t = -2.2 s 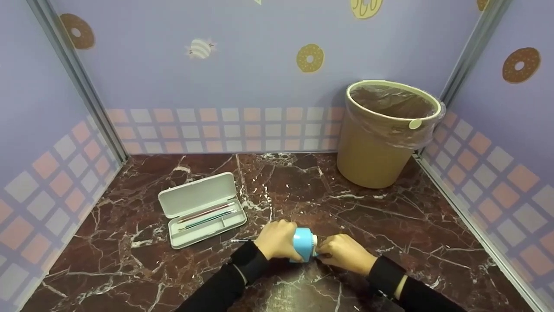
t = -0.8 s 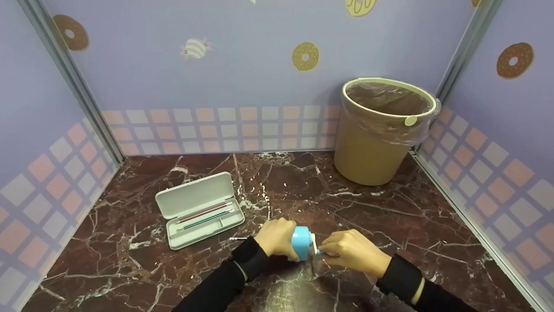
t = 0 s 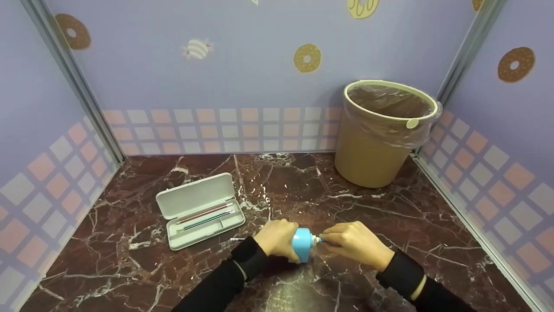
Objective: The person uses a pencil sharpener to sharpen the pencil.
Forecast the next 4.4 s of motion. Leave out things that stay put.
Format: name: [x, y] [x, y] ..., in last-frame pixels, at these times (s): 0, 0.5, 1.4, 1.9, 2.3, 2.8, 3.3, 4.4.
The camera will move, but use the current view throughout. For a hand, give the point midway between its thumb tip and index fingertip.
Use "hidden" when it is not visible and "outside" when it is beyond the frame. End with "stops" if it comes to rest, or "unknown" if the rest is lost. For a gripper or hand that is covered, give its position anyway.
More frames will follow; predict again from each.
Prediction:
right hand: [319, 239] [319, 231] [316, 223] [315, 227] [315, 230] [316, 238] [316, 250] [319, 261]

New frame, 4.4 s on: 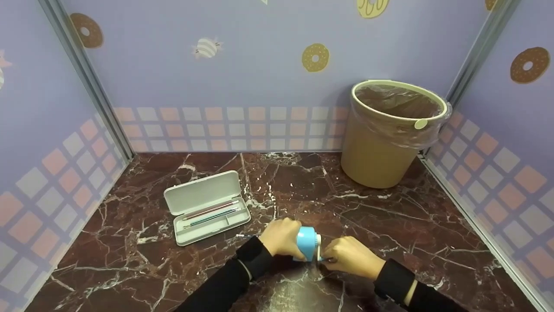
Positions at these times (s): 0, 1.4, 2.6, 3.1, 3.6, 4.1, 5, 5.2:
right hand: [323, 260] [325, 260] [327, 236] [325, 226] [325, 222] [324, 220] [321, 231] [321, 235]

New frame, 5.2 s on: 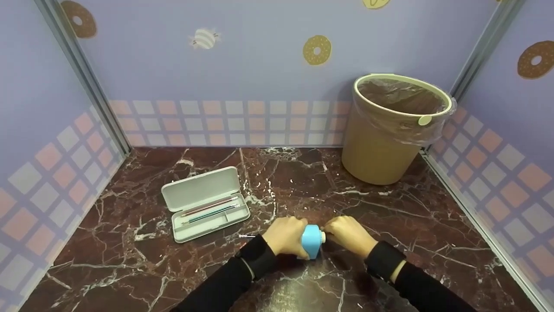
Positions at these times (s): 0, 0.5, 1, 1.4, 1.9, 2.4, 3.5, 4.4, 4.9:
right hand: [322, 232] [326, 241] [326, 247] [323, 250] [326, 257] [326, 258] [330, 236] [326, 220] [323, 218]

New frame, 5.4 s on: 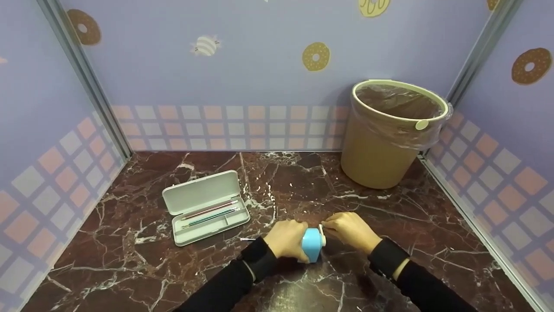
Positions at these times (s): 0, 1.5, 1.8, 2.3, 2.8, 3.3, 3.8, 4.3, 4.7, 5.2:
right hand: [320, 225] [324, 249] [323, 253] [323, 259] [327, 260] [327, 253] [328, 248] [329, 237] [325, 223] [321, 225]

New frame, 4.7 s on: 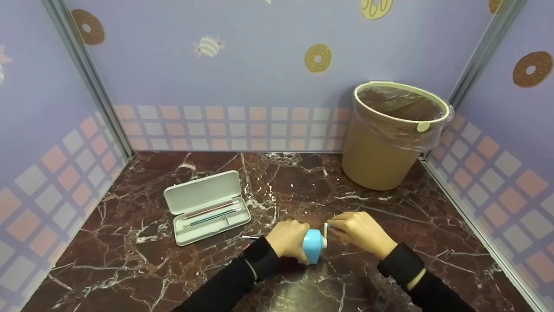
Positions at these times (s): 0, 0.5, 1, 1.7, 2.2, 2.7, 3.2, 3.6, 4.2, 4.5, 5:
right hand: [326, 223] [322, 226] [321, 233] [326, 249] [326, 260] [327, 261] [327, 258] [329, 254] [330, 234] [327, 229] [331, 222]

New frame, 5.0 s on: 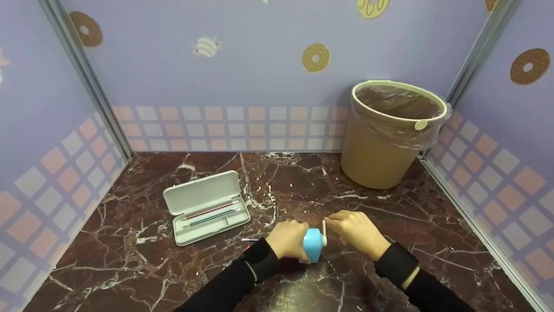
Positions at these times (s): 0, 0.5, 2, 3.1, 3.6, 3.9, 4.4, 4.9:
right hand: [330, 221] [321, 223] [325, 257] [327, 256] [330, 241] [328, 229] [326, 220] [324, 223]

